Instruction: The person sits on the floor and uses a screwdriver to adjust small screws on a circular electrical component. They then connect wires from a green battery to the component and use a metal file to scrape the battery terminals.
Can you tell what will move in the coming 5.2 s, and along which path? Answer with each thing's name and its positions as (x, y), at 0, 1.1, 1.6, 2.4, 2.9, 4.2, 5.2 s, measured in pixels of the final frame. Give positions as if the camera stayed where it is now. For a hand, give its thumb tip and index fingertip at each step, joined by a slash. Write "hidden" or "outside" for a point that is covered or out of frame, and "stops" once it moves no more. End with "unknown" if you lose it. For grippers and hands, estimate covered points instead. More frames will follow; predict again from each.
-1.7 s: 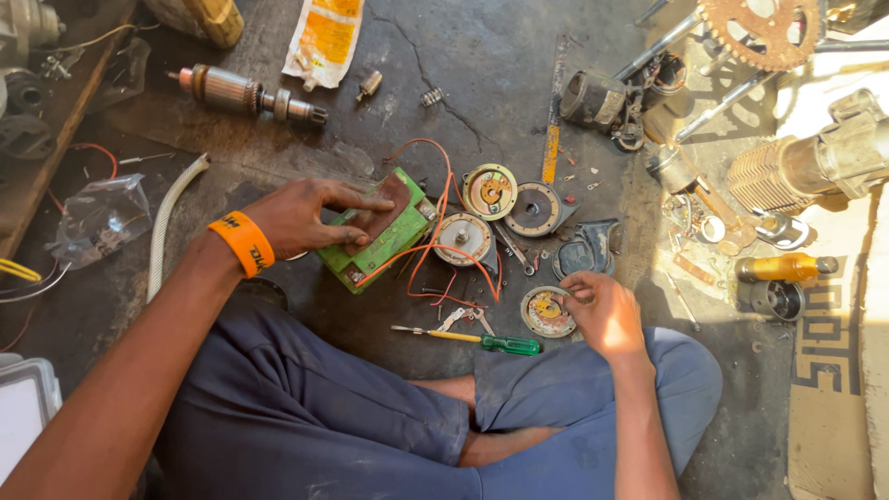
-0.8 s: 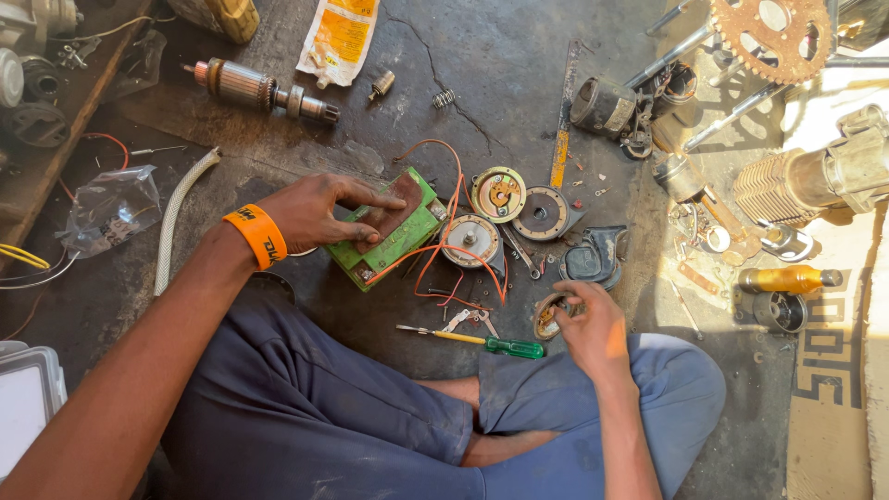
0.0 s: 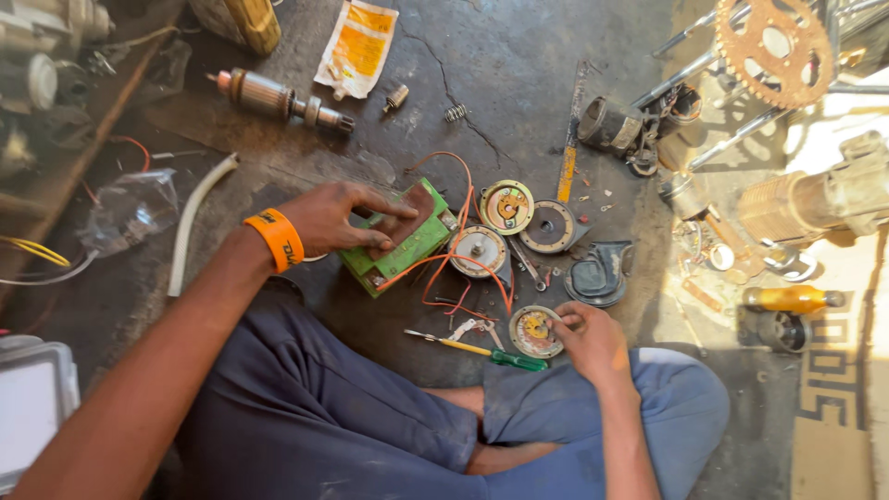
small metal contact strip: hidden hidden hidden hidden (498, 340) (489, 313) (446, 255)
left hand: (381, 253)/(413, 213) (379, 253)/(411, 215) (382, 252)/(412, 216) (382, 252)/(412, 215) (390, 254)/(417, 213) (402, 250)/(429, 213) (434, 258)/(449, 226)
right hand: (552, 324)/(559, 315) (522, 272)/(522, 291) (550, 258)/(522, 268) (537, 332)/(526, 336) (509, 348)/(510, 342) (503, 310)/(488, 308) (458, 260)/(454, 261)

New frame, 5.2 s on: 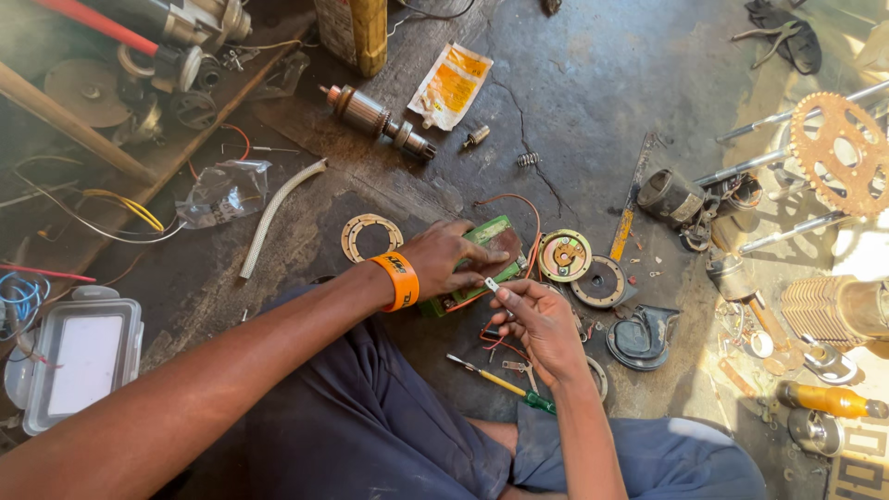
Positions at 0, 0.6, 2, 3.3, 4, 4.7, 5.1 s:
small metal contact strip: (493, 286) (498, 278) (495, 278) (493, 279) (487, 291) (482, 289) (474, 290)
left hand: (481, 287)/(500, 259) (483, 301)/(507, 264) (477, 303)/(500, 261) stops
right hand: (505, 294)/(499, 294) (501, 287)/(495, 308) (502, 289)/(494, 314) (505, 279)/(502, 306) (508, 290)/(500, 311) (494, 289)/(490, 317) (493, 290)/(488, 315)

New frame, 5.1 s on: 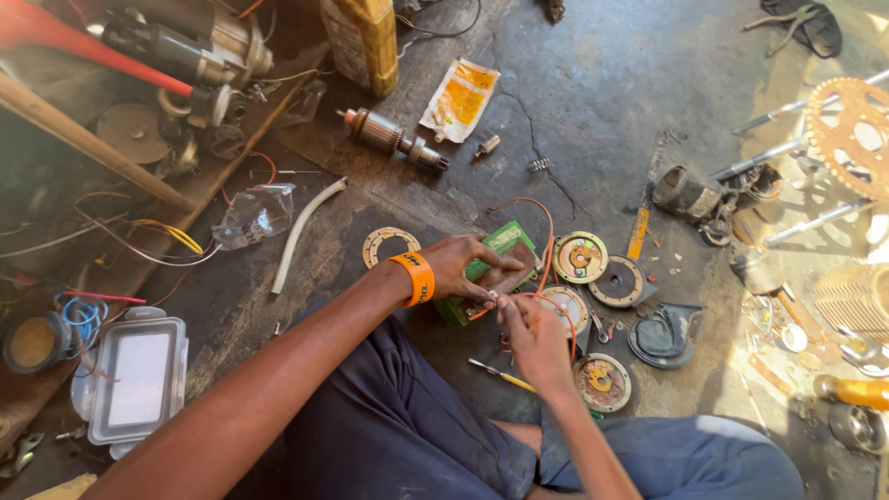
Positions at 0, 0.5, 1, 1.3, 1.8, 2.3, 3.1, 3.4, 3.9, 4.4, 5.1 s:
small metal contact strip: (493, 296) (504, 282) (491, 289) (475, 292) (458, 277) (485, 263) (475, 278) (481, 268) (474, 278) stops
left hand: (491, 308)/(518, 267) (482, 308)/(513, 269) (479, 307)/(510, 268) (469, 302)/(498, 265) (445, 287)/(474, 246) (451, 288)/(483, 252) (471, 295)/(498, 253) (467, 293)/(495, 253) (466, 297)/(493, 255) (471, 297)/(498, 254) (469, 289)/(492, 250)
right hand: (511, 295)/(508, 319) (508, 296)/(498, 313) (503, 286)/(497, 309) (486, 292)/(474, 297) (468, 277)/(463, 294) (482, 277)/(483, 294) (488, 275)/(484, 296) (486, 278)/(482, 302) (494, 278)/(485, 298) (491, 278)/(489, 299) (483, 277)/(480, 295)

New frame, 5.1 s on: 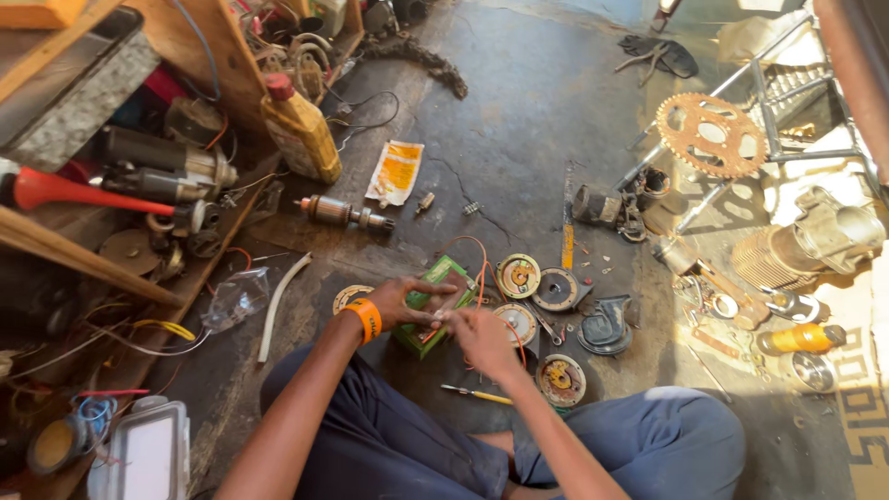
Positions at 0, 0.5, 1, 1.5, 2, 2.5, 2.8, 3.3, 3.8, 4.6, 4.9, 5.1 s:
small metal contact strip: (439, 315) (445, 304) (434, 297) (433, 299) (436, 312) (441, 304) (458, 310) (520, 387) (518, 384) (461, 321) (464, 324) (466, 331)
left hand: (438, 326)/(453, 288) (430, 327)/(446, 289) (416, 324)/(434, 285) (417, 325)/(434, 285) (433, 325)/(444, 285) (439, 326)/(453, 284) (439, 327)/(453, 288) (434, 324)/(450, 281) (435, 321)/(444, 279) (453, 340)/(463, 299) (458, 340)/(465, 302) (462, 348)/(468, 307)
right hand: (449, 313)/(451, 330) (450, 310)/(457, 332) (434, 306)/(441, 325) (434, 303)/(438, 317) (451, 307)/(460, 320) (446, 305)/(455, 326) (461, 309)/(474, 331) (534, 385)/(534, 415) (530, 383)/(533, 412) (469, 320)/(479, 343) (470, 324)/(487, 345) (470, 333)/(478, 352)

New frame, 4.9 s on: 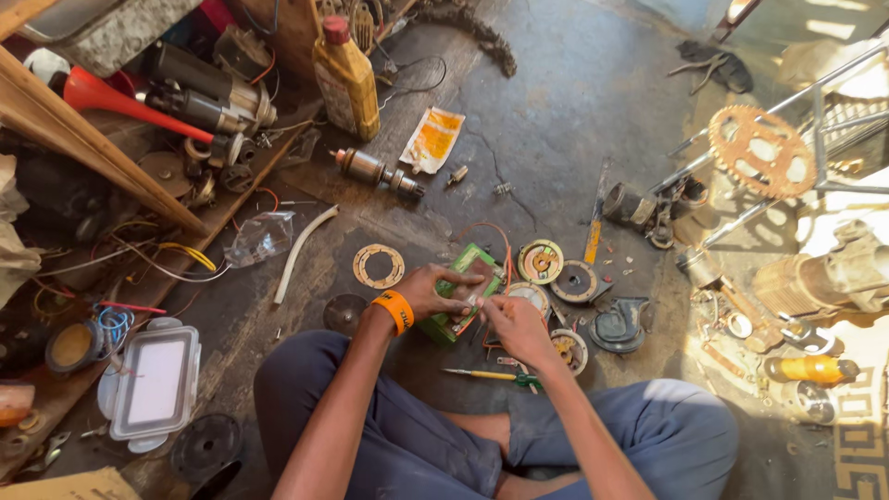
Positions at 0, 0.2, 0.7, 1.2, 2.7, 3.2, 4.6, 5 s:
small metal contact strip: (475, 300) (477, 308) (476, 321) (470, 328) (479, 315) (479, 318) (491, 323) (491, 322)
left hand: (469, 314)/(480, 279) (471, 322)/(483, 284) (471, 337)/(485, 297) (467, 337)/(484, 298) (463, 338)/(481, 299) (464, 329)/(482, 294) (484, 339)/(495, 302) (483, 338)/(496, 299)
right hand: (482, 301)/(494, 325) (481, 309)/(485, 330) (484, 323)/(491, 347) (489, 321)/(494, 344) (488, 323)/(488, 343) (494, 312)/(496, 331) (497, 328)/(493, 343) (502, 324)/(496, 340)

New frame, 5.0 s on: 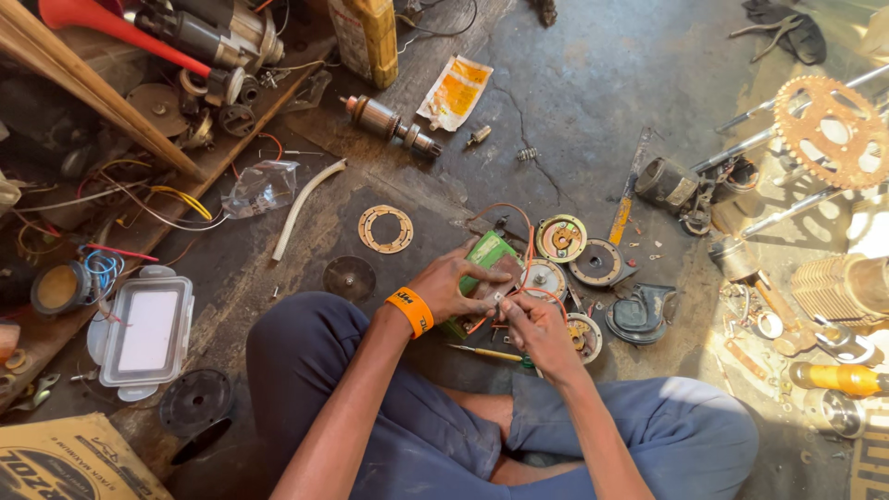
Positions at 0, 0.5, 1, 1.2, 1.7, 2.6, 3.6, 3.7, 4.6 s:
small metal contact strip: (499, 297) (500, 292) (506, 284) (511, 283) (504, 287) (503, 291) (489, 303) (502, 286) (516, 285)

